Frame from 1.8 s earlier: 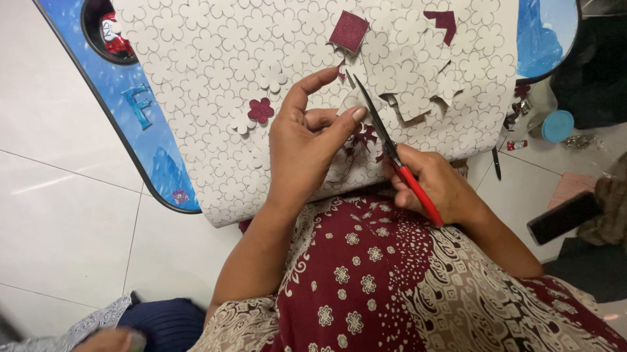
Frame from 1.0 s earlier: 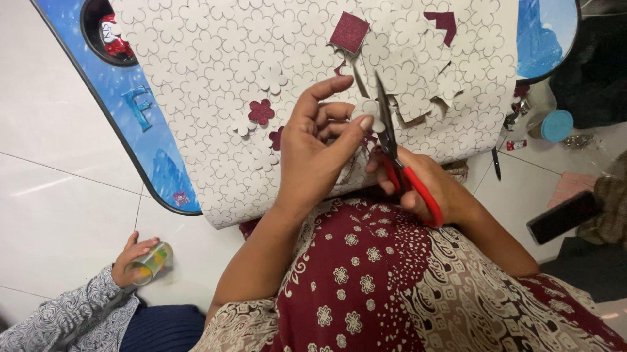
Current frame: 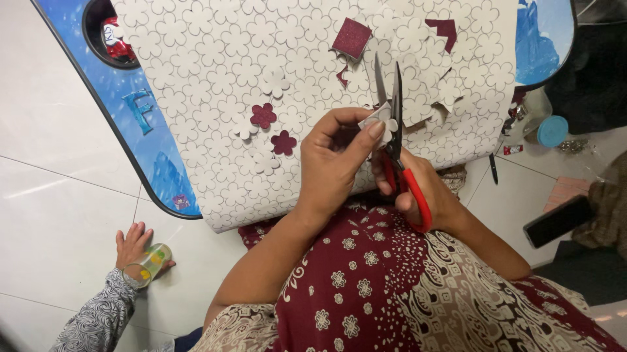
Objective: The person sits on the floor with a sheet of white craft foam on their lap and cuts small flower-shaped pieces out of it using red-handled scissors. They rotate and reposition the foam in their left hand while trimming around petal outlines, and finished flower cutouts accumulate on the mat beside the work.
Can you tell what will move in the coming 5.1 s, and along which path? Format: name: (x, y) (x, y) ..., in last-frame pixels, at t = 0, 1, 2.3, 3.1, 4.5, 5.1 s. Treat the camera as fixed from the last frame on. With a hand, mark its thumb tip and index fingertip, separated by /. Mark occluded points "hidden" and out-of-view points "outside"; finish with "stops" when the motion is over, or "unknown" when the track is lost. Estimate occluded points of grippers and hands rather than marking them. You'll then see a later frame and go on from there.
small white foam flower cutout: (379, 125) (376, 138) (352, 118) (364, 123) (366, 117) (362, 117)
left hand: (377, 129)/(373, 118) (375, 141)/(371, 116) (363, 128)/(343, 93) (372, 137)/(361, 107) (365, 130)/(356, 100) (358, 123)/(348, 89)
right hand: (414, 201)/(377, 167) (423, 208)/(380, 176) (406, 208)/(384, 185) (419, 210)/(379, 177) (423, 211)/(394, 184) (419, 215)/(408, 190)

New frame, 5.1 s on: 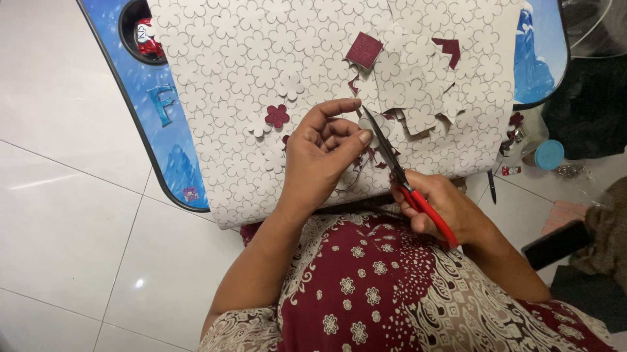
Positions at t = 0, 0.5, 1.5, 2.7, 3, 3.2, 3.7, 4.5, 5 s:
red-handled scissors: (399, 174) (396, 169) (404, 162) (399, 170) (399, 172) (396, 172) (401, 171) (400, 176) (396, 176)
small white foam flower cutout: (367, 132) (367, 131) (393, 131) (373, 136) (367, 132) (363, 128) (379, 133) (372, 133) (367, 132)
left hand: (364, 137)/(356, 106) (367, 131)/(350, 87) (394, 136)/(385, 124) (375, 138)/(369, 116) (368, 132)/(360, 108) (363, 125)/(352, 95) (385, 143)/(373, 107) (372, 140)/(358, 99) (365, 132)/(349, 94)
right hand: (419, 225)/(408, 205) (419, 218)/(395, 196) (425, 206)/(387, 181) (431, 214)/(388, 195) (433, 213)/(394, 201) (429, 215)/(395, 204) (425, 218)/(376, 180) (425, 221)/(394, 200) (417, 220)/(400, 206)

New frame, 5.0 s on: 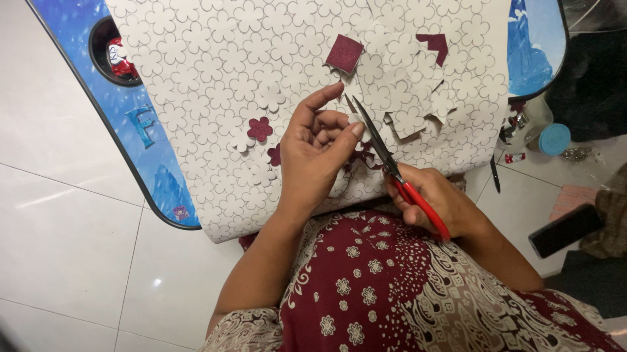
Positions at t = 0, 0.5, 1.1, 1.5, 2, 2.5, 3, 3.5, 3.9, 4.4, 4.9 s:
small white foam flower cutout: (360, 127) (372, 130) (378, 133) (383, 130) (392, 141) (396, 146) (390, 146) (375, 143) (362, 141) (351, 134) (365, 132)
left hand: (357, 128)/(339, 89) (372, 136)/(361, 114) (378, 139)/(364, 145) (384, 138)/(368, 146) (387, 144)/(382, 126) (392, 148)/(388, 125) (386, 150)/(380, 124) (370, 141)/(363, 115) (356, 132)/(347, 107) (343, 124)/(332, 99) (371, 141)/(357, 110)
right hand: (414, 215)/(399, 199) (417, 211)/(382, 187) (418, 210)/(378, 185) (414, 210)/(382, 184) (430, 216)/(379, 182) (435, 217)/(374, 177) (436, 219)/(378, 181) (429, 217)/(388, 195) (425, 220)/(393, 202) (420, 223)/(395, 207) (419, 222)/(376, 185)

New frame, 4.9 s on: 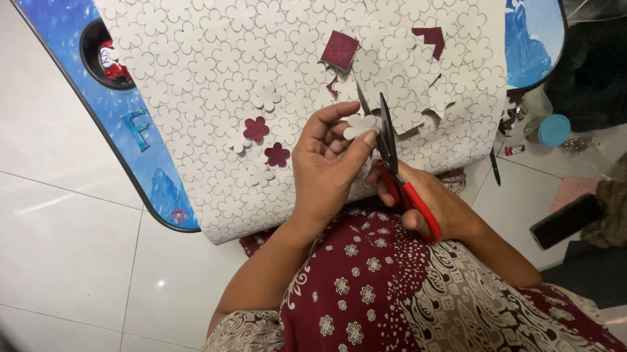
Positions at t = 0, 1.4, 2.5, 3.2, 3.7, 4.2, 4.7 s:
small white foam flower cutout: (362, 128) (352, 129) (380, 137) (380, 136) (380, 145) (378, 145) (374, 142)
left hand: (368, 137)/(354, 107) (352, 133)/(333, 92) (380, 144)/(371, 134) (379, 138)/(375, 122) (378, 145)/(377, 128) (373, 144)/(376, 128) (370, 142)/(368, 119)
right hand: (418, 218)/(374, 181) (411, 222)/(399, 200) (427, 211)/(378, 185) (421, 213)/(379, 177) (426, 216)/(383, 185) (421, 218)/(377, 178) (421, 214)/(387, 188)

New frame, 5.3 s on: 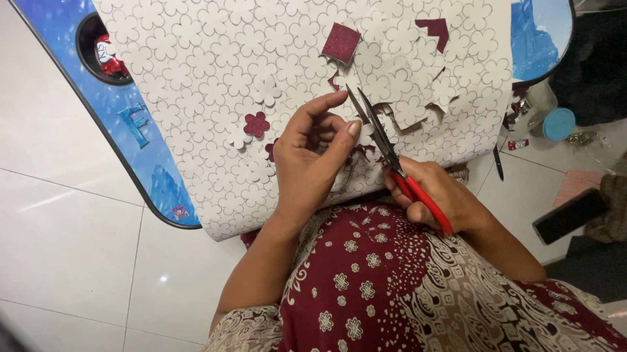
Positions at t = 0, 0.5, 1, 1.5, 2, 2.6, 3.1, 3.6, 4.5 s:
red-handled scissors: (393, 161) (392, 164) (395, 159) (444, 139) (425, 144) (393, 154) (395, 153) (396, 154) (391, 155)
small white foam flower cutout: (361, 130) (354, 130) (329, 118) (292, 106) stops
maroon foam square with white back: (341, 44) (341, 44) (341, 44) (341, 44) (352, 37) (358, 112) (366, 122) (367, 123) (351, 114)
left hand: (356, 128)/(343, 96) (349, 122)/(335, 90) (331, 113)/(316, 83) (402, 117)/(396, 84) (350, 56)/(351, 32) (358, 120)/(349, 93) (368, 131)/(364, 101) (371, 131)/(365, 100) (353, 119)/(334, 80)
right hand: (419, 213)/(397, 190) (417, 214)/(403, 197) (416, 208)/(403, 192) (462, 185)/(425, 164) (445, 189)/(407, 165) (413, 201)/(371, 156) (414, 202)/(372, 153) (415, 204)/(379, 161) (413, 205)/(387, 179)

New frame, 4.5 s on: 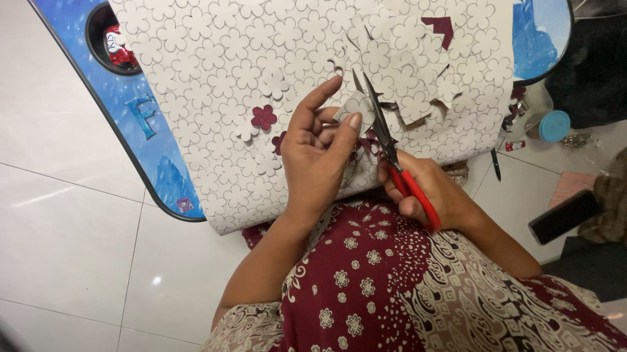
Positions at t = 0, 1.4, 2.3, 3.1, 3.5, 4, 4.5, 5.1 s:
maroon foam square with white back: (355, 113) (353, 120) (382, 127) (382, 126) (391, 132) (387, 136) (370, 132) (352, 127)
left hand: (355, 120)/(336, 82) (353, 120)/(327, 75) (379, 133)/(372, 130) (382, 132)/(372, 134) (386, 136)/(384, 116) (385, 141)/(378, 117) (370, 132)/(362, 105) (353, 122)/(342, 96)
right hand: (413, 205)/(386, 181) (410, 212)/(400, 190) (417, 203)/(374, 169) (411, 204)/(381, 173) (421, 207)/(374, 156) (427, 206)/(379, 166) (425, 204)/(384, 177) (418, 208)/(393, 191)

